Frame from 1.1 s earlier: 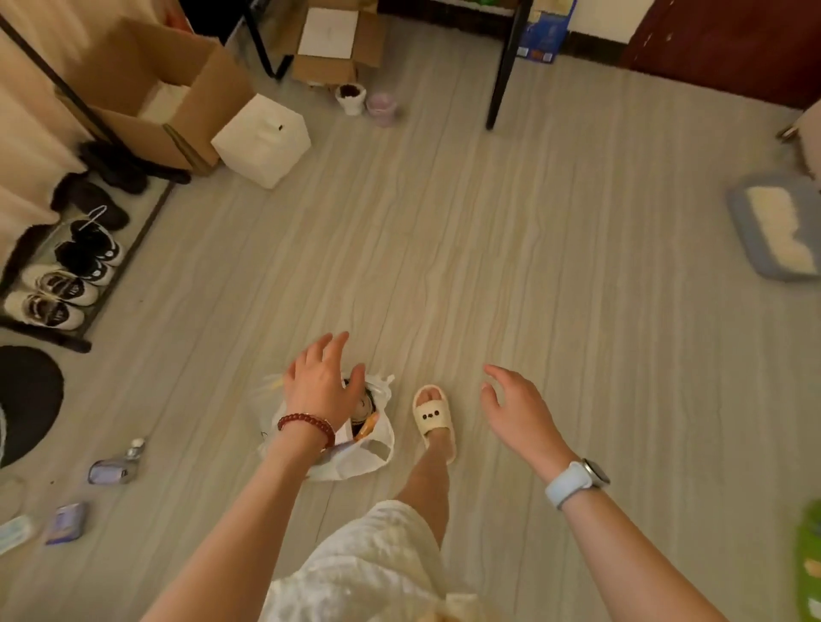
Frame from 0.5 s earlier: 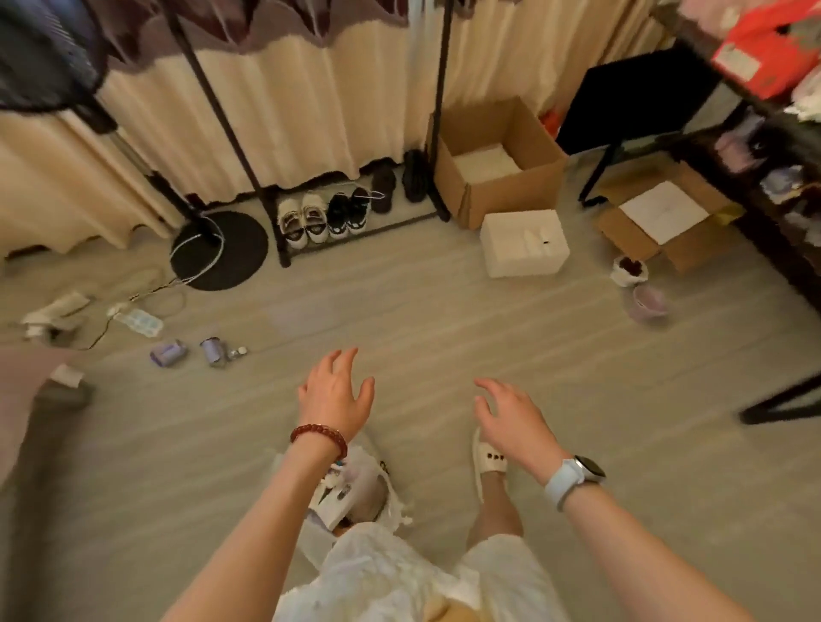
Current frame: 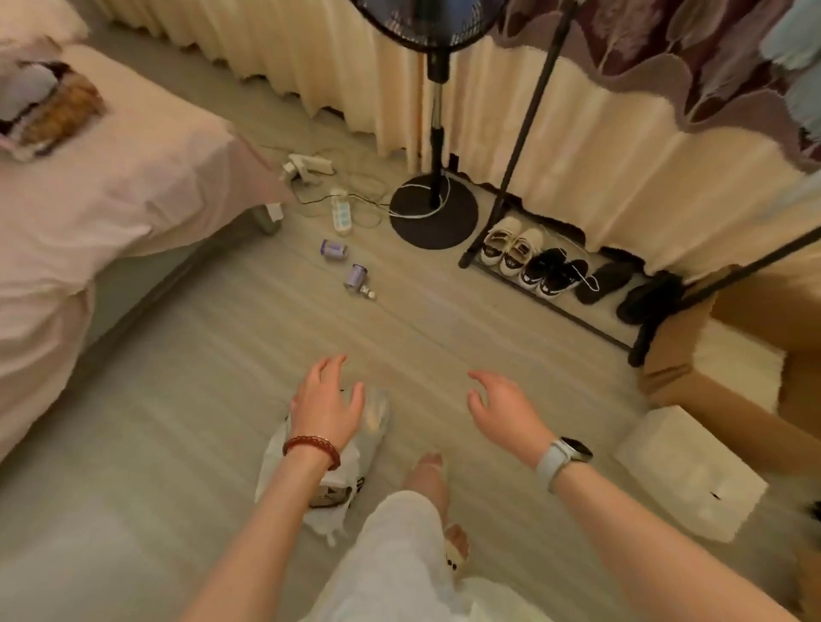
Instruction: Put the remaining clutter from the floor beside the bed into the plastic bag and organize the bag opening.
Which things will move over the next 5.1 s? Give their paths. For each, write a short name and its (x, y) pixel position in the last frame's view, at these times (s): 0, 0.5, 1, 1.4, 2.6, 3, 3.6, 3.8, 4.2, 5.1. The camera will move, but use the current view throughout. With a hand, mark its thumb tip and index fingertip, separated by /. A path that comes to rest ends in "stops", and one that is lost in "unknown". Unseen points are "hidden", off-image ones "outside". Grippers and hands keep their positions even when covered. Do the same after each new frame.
white plastic bag: (323, 462) (323, 462) (323, 462) (323, 462) (323, 462) (323, 462) (334, 449) (335, 449) (328, 447) (342, 463)
purple drink can: (355, 277) (355, 277) (355, 277) (355, 277) (278, 412) (298, 435) (314, 430) (312, 431) (312, 431) hidden
small clear bottle with white cap: (368, 292) (368, 292) (368, 292) (366, 290) (303, 449) (318, 445) (332, 437) (332, 437) (332, 437) hidden
left hand: (360, 380)/(344, 353) (342, 271)/(321, 266) (333, 246)/(320, 256) (367, 284)/(358, 293) (302, 443)/(300, 459) (318, 445)/(319, 454) (358, 420)/(349, 425) (342, 435)/(339, 434) (329, 444)/(323, 443) (269, 356)/(261, 365)
right hand: (470, 391)/(467, 371) (420, 236)/(414, 230) (369, 206)/(362, 206) (361, 268)/(341, 265) (294, 413)/(280, 407) (312, 431)/(300, 427) (327, 420)/(315, 427) (322, 413)/(319, 420) (313, 399)/(317, 398) (286, 306)/(279, 307)

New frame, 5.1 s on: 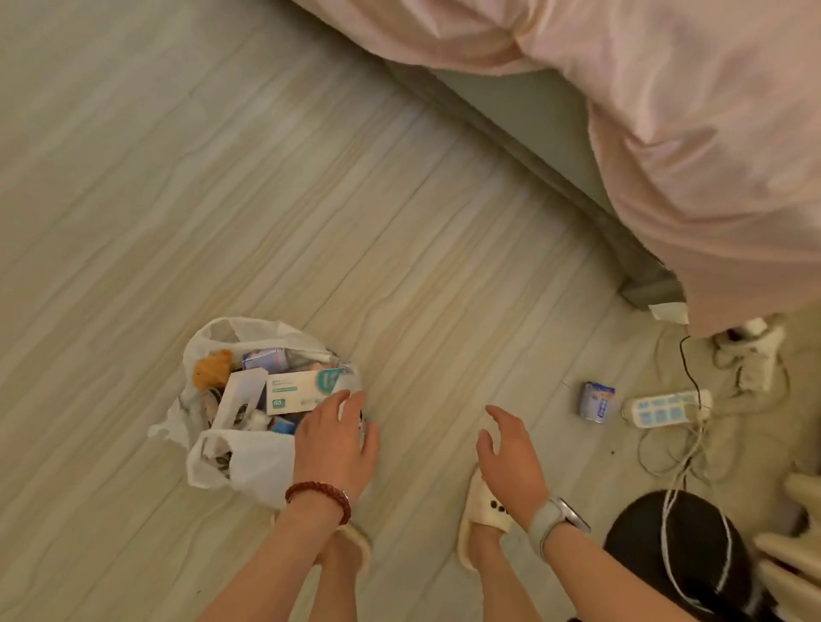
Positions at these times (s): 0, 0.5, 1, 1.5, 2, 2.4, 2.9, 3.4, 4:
white plastic bag: (263, 410) (263, 410) (263, 410) (263, 410) (263, 410) (292, 403) (305, 403) (299, 407) (289, 426)
purple drink can: (595, 401) (595, 401) (595, 399) (477, 382) (307, 380) (307, 416) (308, 433) stops
left hand: (373, 419)/(362, 393) (557, 394)/(549, 363) (508, 405)/(510, 371) (429, 386)/(417, 363) (247, 416)/(210, 391) (251, 432)/(250, 447) (229, 427)/(243, 444) (224, 427)/(230, 443) (153, 553)/(164, 562)
right hand: (481, 430)/(483, 403) (614, 421)/(625, 413) (581, 405)/(603, 408) (475, 395)/(481, 387) (292, 403)/(302, 384) (302, 418)/(296, 406) (268, 343)/(268, 325) (225, 354)/(235, 356) (187, 401)/(192, 406)

